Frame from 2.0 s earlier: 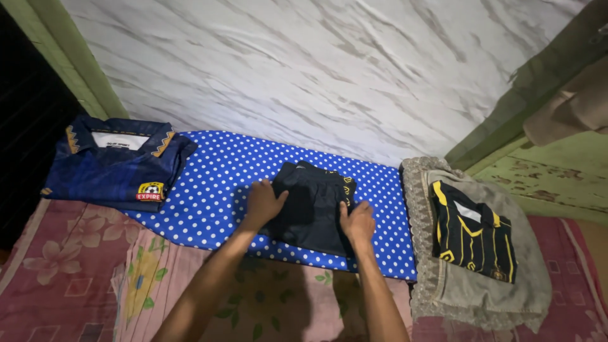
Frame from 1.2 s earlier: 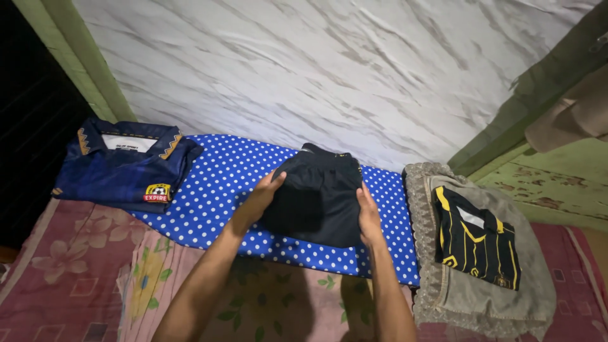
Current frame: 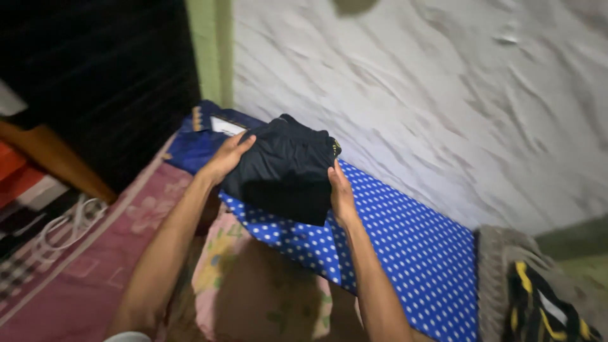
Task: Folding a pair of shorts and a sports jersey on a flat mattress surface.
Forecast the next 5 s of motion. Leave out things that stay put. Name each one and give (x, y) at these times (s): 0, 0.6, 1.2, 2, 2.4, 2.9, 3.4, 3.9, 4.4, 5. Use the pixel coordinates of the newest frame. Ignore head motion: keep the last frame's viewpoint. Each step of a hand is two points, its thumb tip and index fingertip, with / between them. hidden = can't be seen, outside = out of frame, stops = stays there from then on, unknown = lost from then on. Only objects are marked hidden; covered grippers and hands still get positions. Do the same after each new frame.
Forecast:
black shorts with yellow trim: (284, 170) (232, 135) (236, 154) (242, 143) stops
black jersey with yellow stripes: (549, 312) (549, 312) (549, 312) (549, 312) (549, 312) (591, 331) (575, 312) (551, 299) (511, 283) (458, 243)
left hand: (254, 137)/(260, 135) (200, 91)/(205, 94) (204, 131)/(194, 111) (288, 163)/(279, 142) (408, 238)/(411, 230) (466, 285)/(470, 280) (483, 270)/(484, 258) (481, 249)/(490, 246) (470, 247)/(489, 239) (417, 181)/(425, 174)
right hand: (332, 169)/(333, 158) (274, 132)/(278, 120) (256, 164)/(268, 138) (421, 246)/(430, 232) (521, 318)/(549, 314) (524, 302)/(536, 302) (507, 286)/(519, 279) (505, 286)/(524, 278) (488, 283)/(505, 269) (476, 239)/(471, 242)

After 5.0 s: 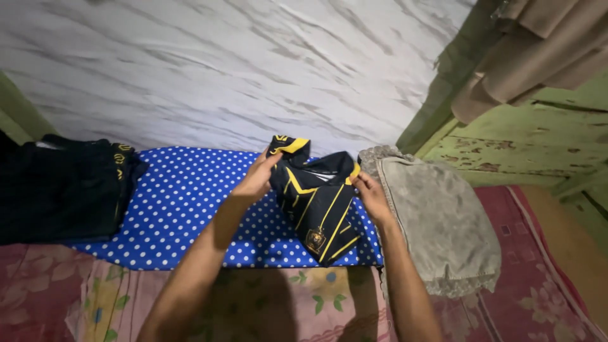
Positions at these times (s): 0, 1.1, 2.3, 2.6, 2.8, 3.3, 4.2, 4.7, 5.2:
black jersey with yellow stripes: (317, 199) (289, 143) (283, 195) (276, 212) (281, 210) (272, 206) (267, 180) (266, 192) (284, 137)
left hand: (282, 154)/(288, 143) (187, 58)/(179, 49) (231, 115)/(232, 89) (296, 170)/(302, 156) (301, 189)/(295, 152) (263, 156)/(273, 155) (204, 111)/(210, 114) (192, 136)/(198, 121) (162, 57)/(167, 44)
right hand: (353, 179)/(350, 184) (410, 105)/(414, 101) (361, 126)/(355, 131) (300, 153)/(296, 160) (288, 166)/(287, 168) (321, 171)/(319, 133) (357, 156)/(351, 156) (352, 180)/(356, 157) (436, 111)/(433, 120)

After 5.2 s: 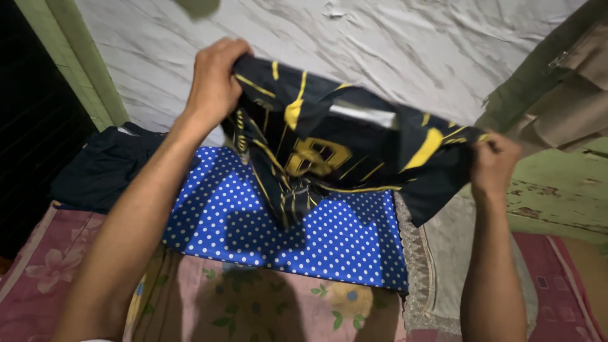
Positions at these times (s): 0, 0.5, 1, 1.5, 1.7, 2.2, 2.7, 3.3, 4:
black jersey with yellow stripes: (328, 147) (315, 174) (315, 180) (315, 182) (314, 192) (307, 187) (308, 171) (309, 170) (282, 151)
left hand: (240, 69)/(246, 58) (240, 118)/(253, 109) (240, 109)/(239, 120) (239, 108)/(236, 115) (254, 138)/(254, 150) (301, 153)/(312, 147) (283, 128)/(291, 116) (263, 102)/(270, 86) (166, 77)/(175, 66)
right hand: (475, 140)/(470, 148) (439, 156)/(431, 156) (425, 167)/(424, 178) (420, 163)/(418, 172) (399, 169)/(396, 167) (299, 211)/(314, 191) (341, 188)/(342, 190) (340, 221)/(337, 218) (426, 182)/(427, 176)

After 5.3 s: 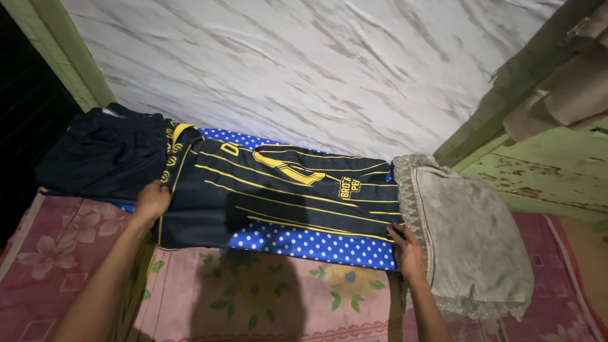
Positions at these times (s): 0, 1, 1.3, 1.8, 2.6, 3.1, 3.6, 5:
left hand: (164, 187)/(165, 184) (228, 198)/(234, 186) (272, 210)/(275, 191) (246, 202)/(247, 184) (245, 203)/(245, 185) (244, 203)/(246, 185) (243, 202)/(245, 185) (195, 194)/(186, 175)
right hand: (399, 246)/(388, 227) (340, 226)/(337, 203) (277, 212)/(281, 192) (321, 212)/(328, 193) (380, 222)/(388, 207) (277, 213)/(278, 195) (320, 215)/(323, 195) (378, 224)/(385, 207)

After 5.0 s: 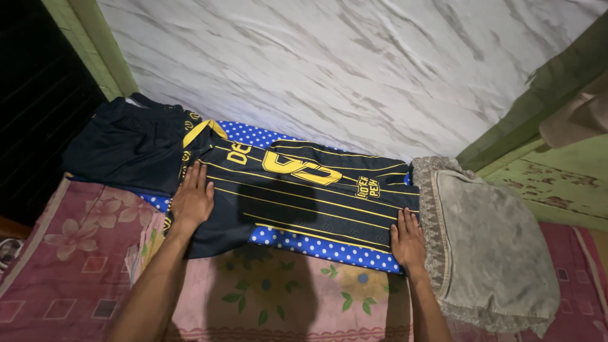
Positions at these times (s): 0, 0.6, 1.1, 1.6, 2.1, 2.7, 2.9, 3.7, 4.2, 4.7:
left hand: (211, 183)/(203, 164) (187, 203)/(193, 185) (177, 210)/(185, 198) (169, 216)/(183, 202) (189, 211)/(196, 201) (172, 196)/(177, 192) (180, 182)/(178, 183) (203, 159)/(192, 168) (197, 163)/(184, 150) (296, 220)/(303, 201)
right hand: (393, 226)/(402, 209) (401, 243)/(410, 226) (407, 259)/(407, 247) (414, 250)/(413, 243) (411, 258)/(407, 246) (430, 250)/(428, 247) (428, 234)/(427, 234) (417, 221)/(423, 222) (408, 214)/(421, 204) (311, 224)/(312, 203)

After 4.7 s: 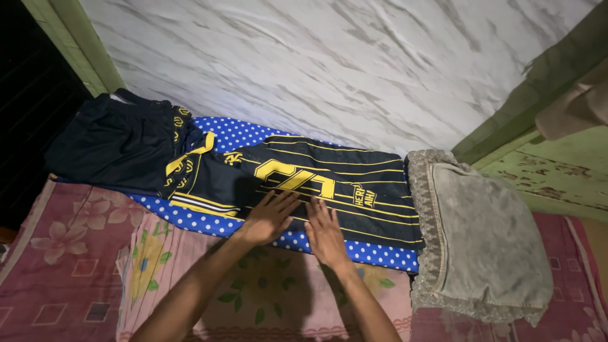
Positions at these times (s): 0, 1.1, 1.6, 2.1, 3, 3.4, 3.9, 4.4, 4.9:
black jersey with yellow stripes: (295, 187) (295, 187) (295, 187) (295, 190) (293, 192) (293, 192) (294, 201) (297, 203) (308, 184)
left hand: (292, 219)/(299, 200) (289, 219)/(292, 197) (181, 191)/(172, 179) (168, 189)/(163, 190) (198, 151)/(198, 140) (249, 151)/(259, 139) (258, 169)/(279, 162) (277, 175)/(289, 176) (256, 112)/(257, 96)
right hand: (307, 223)/(308, 201) (392, 232)/(400, 214) (352, 218)/(352, 203) (242, 206)/(243, 192) (366, 190)/(366, 179) (390, 171)/(390, 158) (387, 174)/(380, 160) (385, 178)/(389, 165) (409, 164)/(413, 161)

